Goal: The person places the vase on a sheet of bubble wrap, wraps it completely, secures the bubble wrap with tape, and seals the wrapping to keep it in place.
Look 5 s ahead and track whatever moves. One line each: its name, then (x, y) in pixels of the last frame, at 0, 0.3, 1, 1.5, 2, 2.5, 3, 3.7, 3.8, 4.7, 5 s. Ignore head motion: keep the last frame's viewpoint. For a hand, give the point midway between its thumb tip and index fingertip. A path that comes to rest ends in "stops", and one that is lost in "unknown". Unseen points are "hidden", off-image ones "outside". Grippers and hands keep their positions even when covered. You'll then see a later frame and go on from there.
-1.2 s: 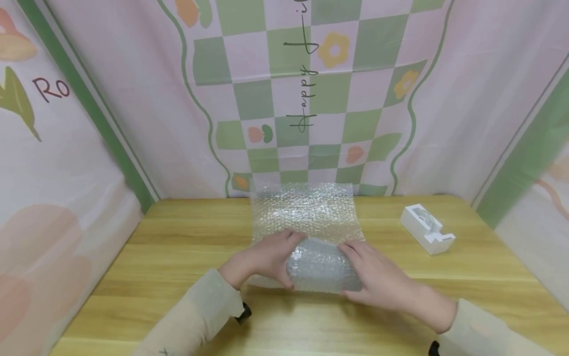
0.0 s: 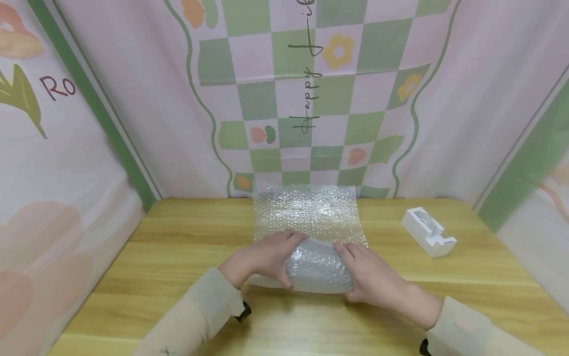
right hand: (352, 269) (351, 271) (352, 269) (351, 265) (350, 264) (349, 268) (349, 270) (349, 274) (348, 273) (345, 259) (354, 267)

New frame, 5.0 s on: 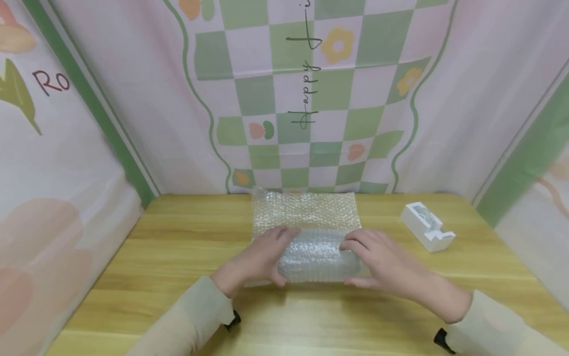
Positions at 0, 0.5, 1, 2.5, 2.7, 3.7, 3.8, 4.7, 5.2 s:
right hand: (354, 263) (350, 256) (348, 255) (350, 263) (350, 262) (349, 260) (349, 259) (346, 255) (346, 252)

